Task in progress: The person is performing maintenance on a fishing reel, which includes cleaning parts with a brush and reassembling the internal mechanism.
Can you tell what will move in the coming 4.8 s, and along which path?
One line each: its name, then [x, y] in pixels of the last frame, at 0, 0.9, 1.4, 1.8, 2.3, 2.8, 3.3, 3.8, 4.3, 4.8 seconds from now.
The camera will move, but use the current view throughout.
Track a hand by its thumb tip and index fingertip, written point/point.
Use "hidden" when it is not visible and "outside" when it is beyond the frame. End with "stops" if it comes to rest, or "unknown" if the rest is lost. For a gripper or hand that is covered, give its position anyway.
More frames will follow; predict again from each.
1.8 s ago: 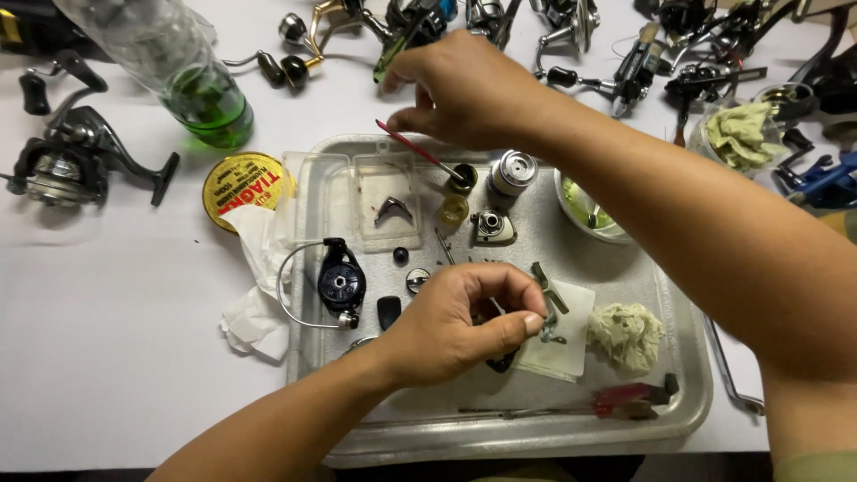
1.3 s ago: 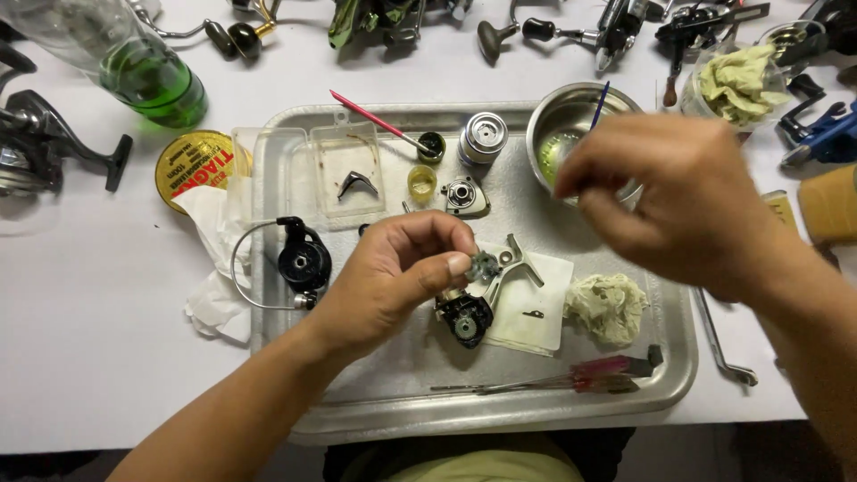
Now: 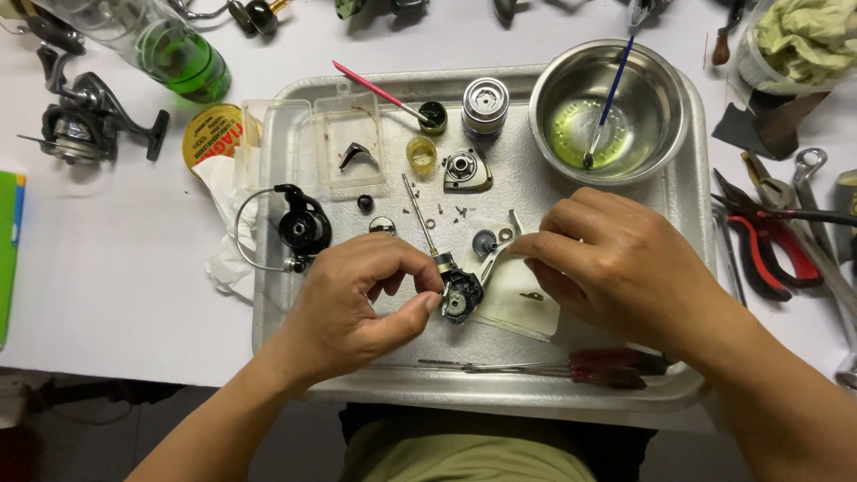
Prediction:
black fishing reel body with shaft and silver foot: [458, 291] [451, 291] [448, 294] [450, 295] [444, 294] [444, 294] [441, 293] [442, 294] [468, 286] [468, 257]
small silver oscillation slider: [445, 295] [426, 309] [433, 316] [428, 335] [414, 327] [423, 322] [438, 308] [437, 304] [487, 283] [487, 283]
left hand: [434, 295]/[432, 294] [414, 306]/[415, 305] [423, 316]/[420, 313] [417, 329]/[416, 329] [401, 324]/[406, 318] [411, 321]/[409, 320] [426, 309]/[424, 309] [415, 292]/[408, 289] [449, 260]/[465, 248] [459, 241]/[460, 234]
right hand: [529, 251]/[517, 247] [497, 274]/[484, 264] [491, 271]/[467, 270] [510, 265]/[494, 266] [499, 262]/[482, 257] [510, 268]/[481, 268] [501, 271]/[480, 272] [493, 278]/[485, 273] [525, 270]/[511, 258] [537, 234]/[519, 212]

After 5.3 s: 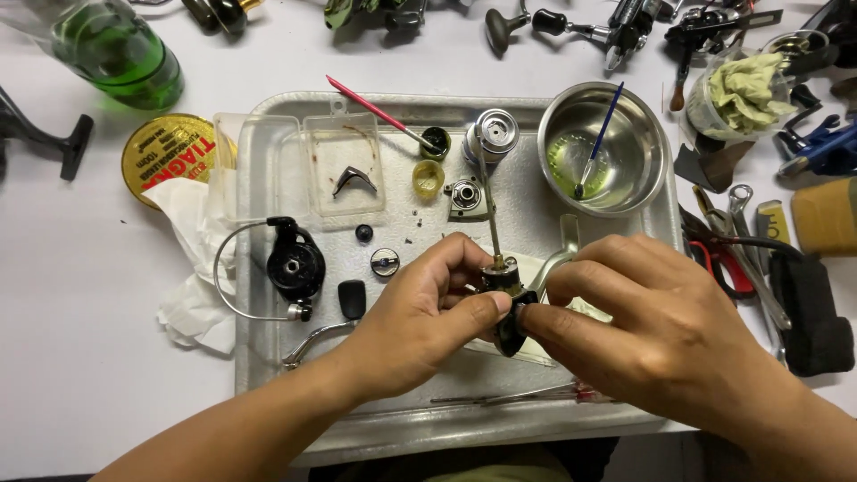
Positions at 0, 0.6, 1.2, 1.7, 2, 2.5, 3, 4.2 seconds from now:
black fishing reel body with shaft and silver foot: [509, 308] [506, 318] [503, 320] [508, 325] [506, 315] [504, 313] [507, 314] [545, 317]
small silver oscillation slider: [520, 320] [517, 317] [513, 323] [505, 343] [504, 333] hidden hidden [561, 322]
left hand: [506, 300]/[494, 284] [505, 308]/[499, 293] [500, 295]/[496, 289] [503, 302]/[502, 296] [501, 302]/[498, 288] [502, 305]/[496, 288] [504, 309]/[497, 292] [540, 364]/[514, 313]
right hand: [535, 312]/[529, 308] [542, 310]/[527, 309] [545, 325]/[527, 312] [532, 316]/[535, 309] [511, 341]/[523, 321] [499, 338]/[515, 323] [502, 341]/[515, 329] [557, 329]/[578, 319]

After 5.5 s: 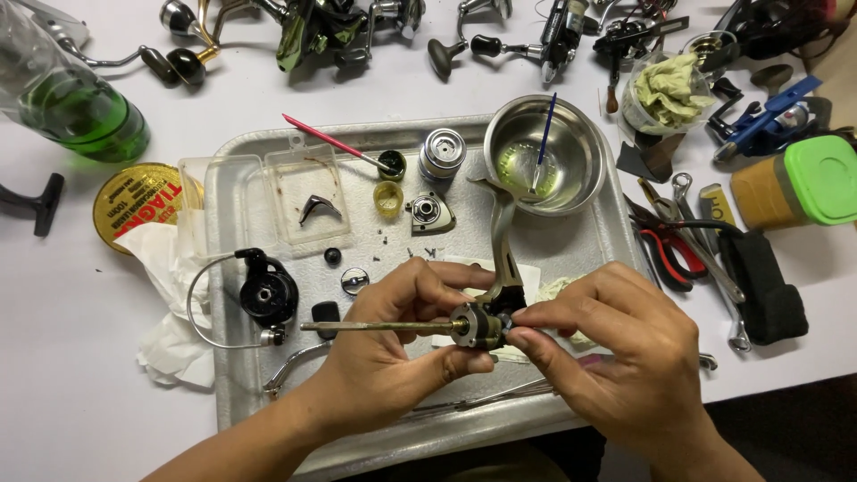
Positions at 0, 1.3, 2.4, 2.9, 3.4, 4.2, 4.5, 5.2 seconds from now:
black fishing reel body with shaft and silver foot: [490, 316] [482, 304] [450, 274] [452, 287] [449, 289] [448, 285] [423, 269] [297, 230]
small silver oscillation slider: [506, 323] [496, 314] [458, 298] stops
left hand: [490, 360]/[456, 314] [474, 343]/[442, 302] [420, 292]/[403, 255] [422, 287]/[424, 264] [421, 286]/[418, 264] [417, 275]/[453, 238] [389, 266]/[421, 222] [254, 247]/[274, 198]
right hand: [509, 327]/[520, 313] [499, 317]/[517, 312] [525, 316]/[532, 309] [510, 327]/[513, 317] [509, 326]/[511, 316] [521, 323]/[524, 321] [512, 321]/[517, 325] [365, 166]/[375, 149]

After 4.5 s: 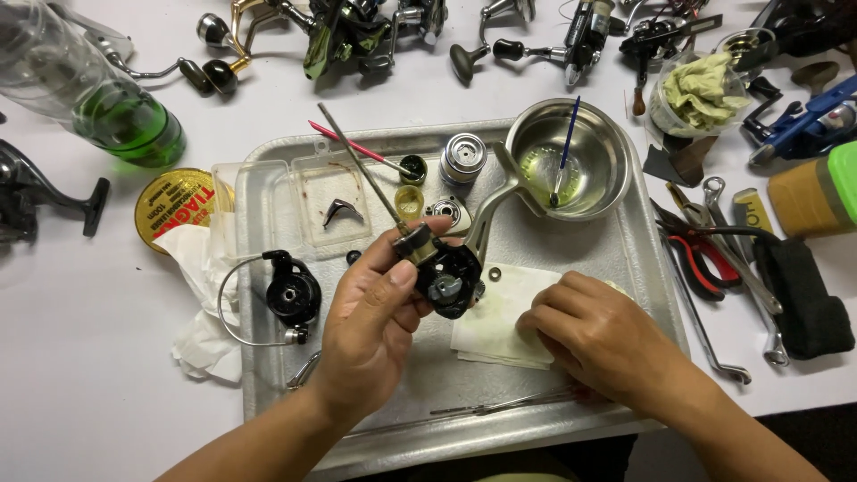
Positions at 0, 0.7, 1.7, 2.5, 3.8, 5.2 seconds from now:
black fishing reel body with shaft and silver foot: [442, 272] [321, 233] [327, 235] [350, 235] [410, 254] [421, 267]
pink-handled grease brush: [360, 149] [357, 150] [437, 70] [447, 139] [559, 264] [508, 283]
left hand: [408, 269]/[441, 226] [281, 248]/[300, 202] [288, 252]/[311, 207] [313, 245]/[339, 206] [398, 277]/[413, 221] [424, 293]/[426, 229]
right hand: [532, 326]/[537, 330] [388, 170]/[397, 154] [422, 116]/[435, 102] [437, 154]/[441, 148] [539, 278]/[557, 265] [487, 286]/[496, 284]

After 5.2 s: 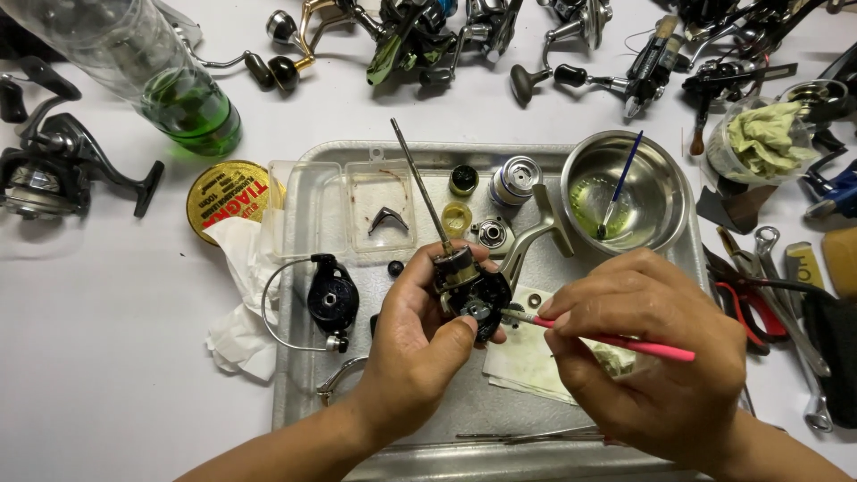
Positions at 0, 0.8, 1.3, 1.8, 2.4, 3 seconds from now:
pink-handled grease brush: [596, 335] [599, 320] [601, 325] [592, 346] [712, 302] [698, 94]
left hand: [474, 320]/[481, 254] [475, 322]/[482, 255] [475, 322]/[481, 255] [475, 321]/[481, 254] [475, 316]/[479, 254] [468, 296]/[474, 260]
right hand: [552, 326]/[563, 326] [547, 315]/[567, 312] [548, 311]/[566, 312] [542, 330]/[551, 330] [683, 301]/[726, 292] [671, 96]/[686, 88]

